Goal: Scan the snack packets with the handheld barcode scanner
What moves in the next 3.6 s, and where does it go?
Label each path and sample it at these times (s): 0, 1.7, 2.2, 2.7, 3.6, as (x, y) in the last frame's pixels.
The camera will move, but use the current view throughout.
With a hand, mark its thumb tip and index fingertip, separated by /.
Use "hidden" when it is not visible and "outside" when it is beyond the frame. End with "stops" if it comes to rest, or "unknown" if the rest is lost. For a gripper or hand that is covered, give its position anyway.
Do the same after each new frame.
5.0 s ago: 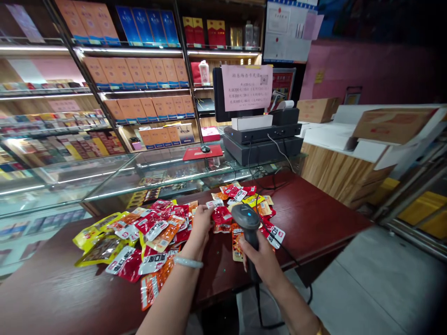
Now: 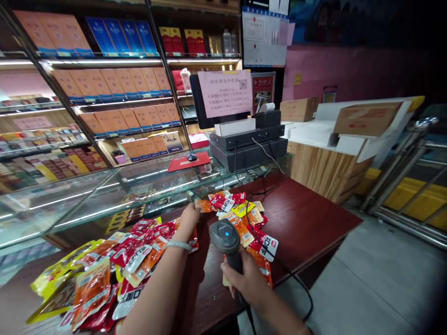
handheld barcode scanner: (230, 249) hidden (189, 276) (222, 255) (235, 247)
orange snack packet: (203, 206) (135, 265) (118, 273) (101, 281) (101, 281)
left hand: (198, 207)/(198, 210) (164, 266)/(158, 270) unknown

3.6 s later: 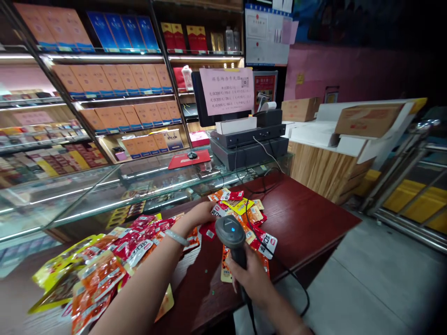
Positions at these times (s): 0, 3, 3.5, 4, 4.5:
handheld barcode scanner: (235, 244) (233, 239) (230, 245) (228, 244) (201, 254)
orange snack packet: (219, 195) (221, 194) (222, 194) (225, 199) (180, 227)
left hand: (217, 219)/(218, 213) (215, 197)/(210, 199) (221, 196)/(211, 198) (230, 208)/(221, 206) (195, 244)/(191, 237)
right hand: (223, 257)/(229, 256) (223, 255)/(227, 251) (217, 261)/(223, 256) (216, 260)/(223, 257) (186, 277)/(195, 277)

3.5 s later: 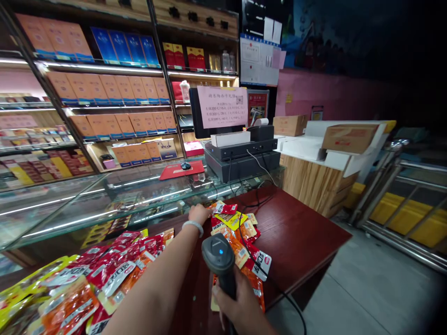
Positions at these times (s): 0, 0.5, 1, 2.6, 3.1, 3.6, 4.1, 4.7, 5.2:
handheld barcode scanner: (223, 266) (221, 265) (190, 279) hidden (242, 267) (240, 267) (185, 299) (164, 312) (195, 288)
orange snack packet: (216, 207) (219, 213) (169, 247) (77, 299) (77, 299) (77, 299) (77, 299) hidden hidden
orange snack packet: (237, 248) (237, 248) (237, 248) (237, 248) (223, 249) (206, 251) (155, 275) (116, 275) (83, 276)
left hand: (215, 210)/(204, 212) (224, 223)/(215, 221) (185, 266)/(180, 258) (203, 263)/(203, 254) unknown
right hand: (208, 286)/(215, 279) (207, 285)/(214, 281) (173, 309)/(183, 308) unknown

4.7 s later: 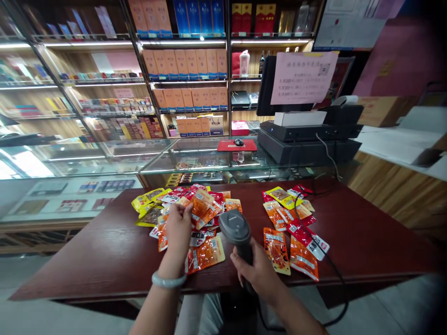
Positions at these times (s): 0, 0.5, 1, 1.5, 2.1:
handheld barcode scanner: (239, 238) (262, 233) (286, 227) (297, 226) (282, 233)
orange snack packet: (203, 205) (180, 199) (184, 203) stops
orange snack packet: (277, 250) (277, 250) (273, 249) (270, 245) (236, 223)
left hand: (190, 205)/(185, 210) (183, 202)/(172, 198) (274, 262)/(273, 240) (266, 257)/(269, 247) (236, 229)/(227, 223)

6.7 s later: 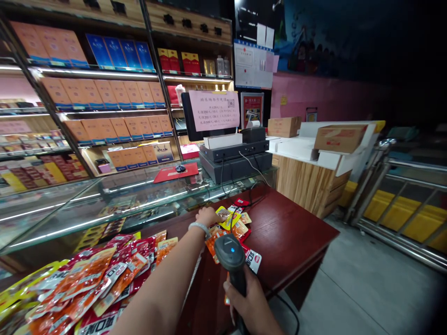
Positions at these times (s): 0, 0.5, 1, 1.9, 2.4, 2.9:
handheld barcode scanner: hidden (235, 243) (234, 240) (198, 268) (203, 282) (223, 270)
yellow snack packet: (228, 218) (223, 215) (216, 212) (161, 253) (144, 248) (128, 243)
orange snack packet: (213, 244) (213, 244) (213, 244) hidden hidden (211, 233)

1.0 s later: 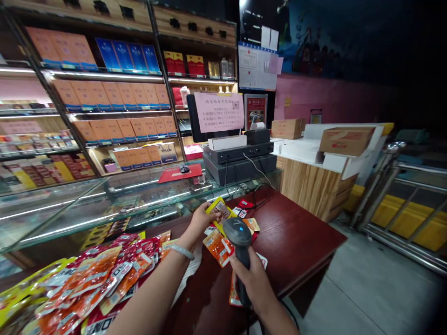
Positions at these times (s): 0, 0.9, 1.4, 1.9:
handheld barcode scanner: (240, 243) (203, 270) (208, 284) (228, 272)
yellow snack packet: (221, 213) (167, 253) (150, 247) (135, 242)
orange snack packet: (218, 247) hidden hidden (215, 234)
left hand: (223, 215)/(214, 209) (171, 243)/(165, 241) unknown
right hand: (228, 254)/(232, 253) (187, 294)/(198, 291) (193, 311)/(206, 306) (215, 292)/(224, 291)

